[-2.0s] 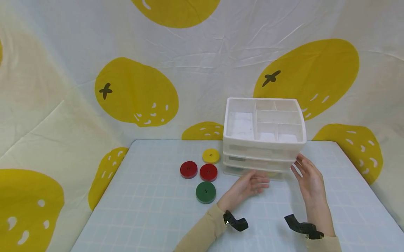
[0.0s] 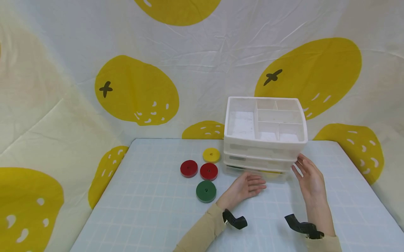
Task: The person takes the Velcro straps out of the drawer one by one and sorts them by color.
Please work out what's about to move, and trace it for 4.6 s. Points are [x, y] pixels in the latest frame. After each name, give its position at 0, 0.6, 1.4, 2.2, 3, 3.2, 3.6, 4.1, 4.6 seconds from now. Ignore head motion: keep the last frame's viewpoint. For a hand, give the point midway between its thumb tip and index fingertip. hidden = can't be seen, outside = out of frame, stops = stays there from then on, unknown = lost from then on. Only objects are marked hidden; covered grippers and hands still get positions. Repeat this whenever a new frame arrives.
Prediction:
clear plastic drawer: [254, 174] [255, 178] [256, 183] stops
green Velcro strap roll: [236, 169] [236, 169] [236, 169] [236, 169] [236, 169] [236, 169] [236, 169] [236, 169] [238, 183]
left hand: [258, 178] [258, 186] [260, 197] [256, 204] [252, 205] [253, 200] [249, 189] [249, 184] [249, 188]

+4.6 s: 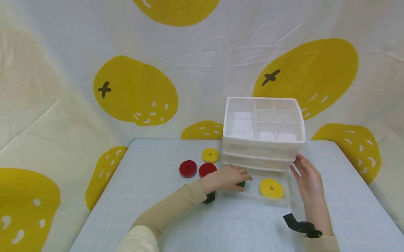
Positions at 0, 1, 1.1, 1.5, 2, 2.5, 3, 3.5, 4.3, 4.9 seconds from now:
green Velcro strap roll: [237, 181] [237, 182] [238, 182] [240, 181] [239, 180] [233, 180] [222, 185] [206, 187] [185, 187] [185, 187]
left hand: [248, 188] [242, 189] [242, 189] [244, 188] [245, 186] [239, 184] [228, 188] [211, 189] [189, 187] [188, 188]

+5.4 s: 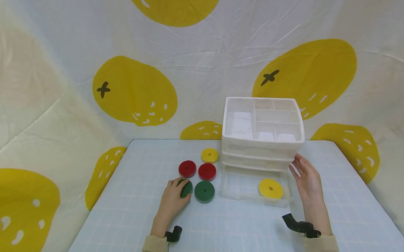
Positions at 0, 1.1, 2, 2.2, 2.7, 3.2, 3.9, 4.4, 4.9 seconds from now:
left hand: [188, 189] [195, 188] [228, 191] [236, 190] [255, 186] [264, 186] [274, 194] [277, 195] [277, 196]

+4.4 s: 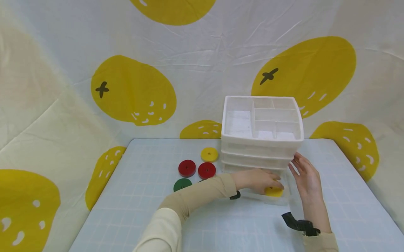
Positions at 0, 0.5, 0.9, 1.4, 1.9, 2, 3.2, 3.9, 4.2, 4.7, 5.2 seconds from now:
yellow Velcro strap roll: [273, 188] [273, 189] [271, 187] [269, 185] [264, 184] [263, 183] [225, 177] [197, 159] [192, 153] stops
left hand: [276, 194] [276, 195] [276, 195] [274, 193] [269, 192] [268, 190] [231, 182] [200, 162] [195, 155] stops

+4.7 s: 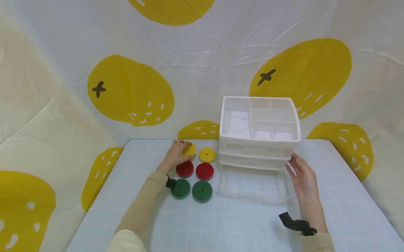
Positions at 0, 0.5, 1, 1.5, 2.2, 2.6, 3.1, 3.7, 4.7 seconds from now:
left hand: [190, 151] [192, 152] [191, 152] [191, 158] [202, 180] [218, 195] [241, 205] [254, 200] [255, 186]

